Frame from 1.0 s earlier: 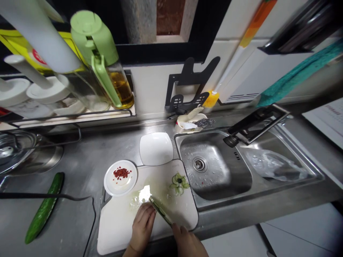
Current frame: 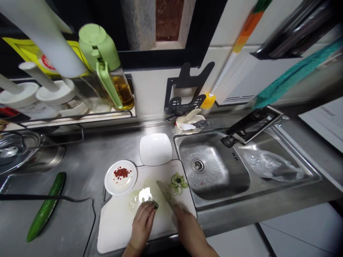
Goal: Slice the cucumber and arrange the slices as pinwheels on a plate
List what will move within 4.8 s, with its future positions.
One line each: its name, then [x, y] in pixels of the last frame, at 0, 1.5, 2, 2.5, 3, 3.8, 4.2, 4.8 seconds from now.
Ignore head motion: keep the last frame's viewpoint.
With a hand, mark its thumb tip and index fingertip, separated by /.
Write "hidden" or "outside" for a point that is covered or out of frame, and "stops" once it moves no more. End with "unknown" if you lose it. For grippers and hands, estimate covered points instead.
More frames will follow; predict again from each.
kitchen knife: [168, 198] [165, 219] [162, 215] [160, 212] [157, 207] [166, 219] stops
right hand: [183, 219]/[172, 207] [188, 246]/[171, 226] [186, 242]/[171, 226] [181, 235]/[168, 224] [174, 224]/[164, 216] [190, 248]/[173, 228] [188, 249]/[173, 230] [185, 245]/[171, 229]

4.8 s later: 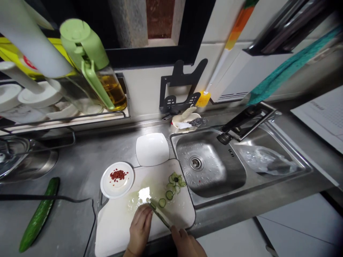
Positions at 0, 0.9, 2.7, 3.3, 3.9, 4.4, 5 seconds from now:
kitchen knife: [163, 219] [157, 210] [163, 221] [161, 218] [159, 213] [154, 205] [162, 218]
right hand: [184, 244]/[170, 228] [176, 229]/[165, 221] [185, 250]/[171, 235] [184, 245]/[170, 231] [179, 238]/[167, 226] [171, 226]/[161, 215] [184, 240]/[170, 227]

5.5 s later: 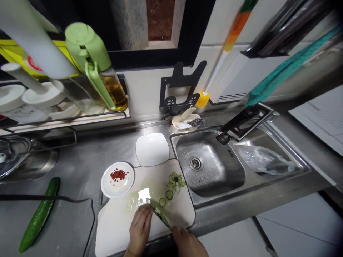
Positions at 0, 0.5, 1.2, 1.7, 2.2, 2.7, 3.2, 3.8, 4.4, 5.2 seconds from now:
kitchen knife: [163, 219] [162, 218] [159, 215] [155, 206] [157, 204] [158, 210] [159, 218] [167, 221] [172, 231] [168, 218]
short cucumber piece: [150, 208] [149, 208] [150, 208] [150, 209] [151, 208] [70, 237] [69, 225] [64, 231] stops
thin cucumber slice: hidden hidden hidden hidden hidden hidden hidden hidden [155, 204] [144, 209]
left hand: [149, 214]/[151, 210] [149, 214]/[151, 210] [149, 213]/[152, 210] [148, 213]/[152, 209] [151, 213]/[152, 208] [71, 241]/[66, 236] [64, 229]/[54, 226] [160, 207]/[161, 212] [155, 204]/[159, 203] [141, 208]/[143, 205]
right hand: [186, 245]/[172, 233] [185, 244]/[172, 232] [180, 235]/[168, 228] [172, 226]/[163, 217] [174, 221]/[164, 214] [181, 224]/[169, 218] [181, 229]/[167, 215] [181, 227]/[172, 226] [195, 248]/[181, 241] [183, 231]/[175, 229]

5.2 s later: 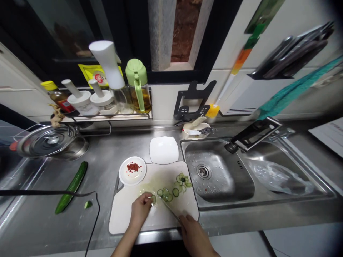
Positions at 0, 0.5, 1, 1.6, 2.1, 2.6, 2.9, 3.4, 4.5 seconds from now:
kitchen knife: [173, 212] [171, 210] [171, 210] [171, 210] [166, 209] [165, 210] [165, 209] [167, 213] [171, 216]
right hand: [187, 225]/[179, 223] [188, 227]/[177, 221] [188, 228]/[176, 219] [187, 227]/[176, 221] [182, 227]/[171, 218] [179, 228]/[170, 216] [180, 227]/[169, 216] [186, 234]/[174, 222] [193, 242]/[179, 232]

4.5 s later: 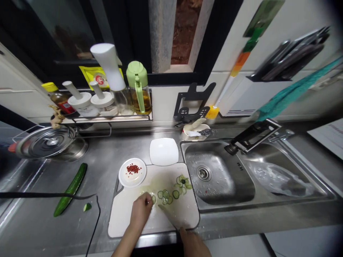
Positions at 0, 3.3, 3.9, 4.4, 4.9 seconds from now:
kitchen knife: [171, 218] [165, 214] [167, 216] [169, 219] [170, 220]
thin cucumber slice: [153, 200] [153, 201] [141, 197] [139, 198] [139, 199]
left hand: [149, 201]/[150, 203] [148, 199]/[150, 203] [139, 195]/[140, 198] [136, 196]/[136, 194] [161, 194]/[163, 192]
right hand: [194, 245]/[179, 235] [177, 238]/[169, 226] unknown

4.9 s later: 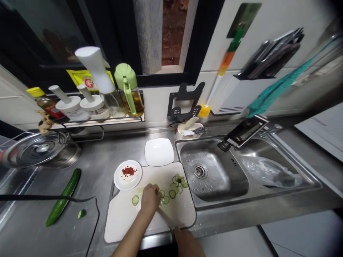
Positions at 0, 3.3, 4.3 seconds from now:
thin cucumber slice: [158, 193] [137, 198] [136, 198]
left hand: [158, 194]/[159, 192] [135, 198]/[136, 198] [153, 196]/[157, 197]

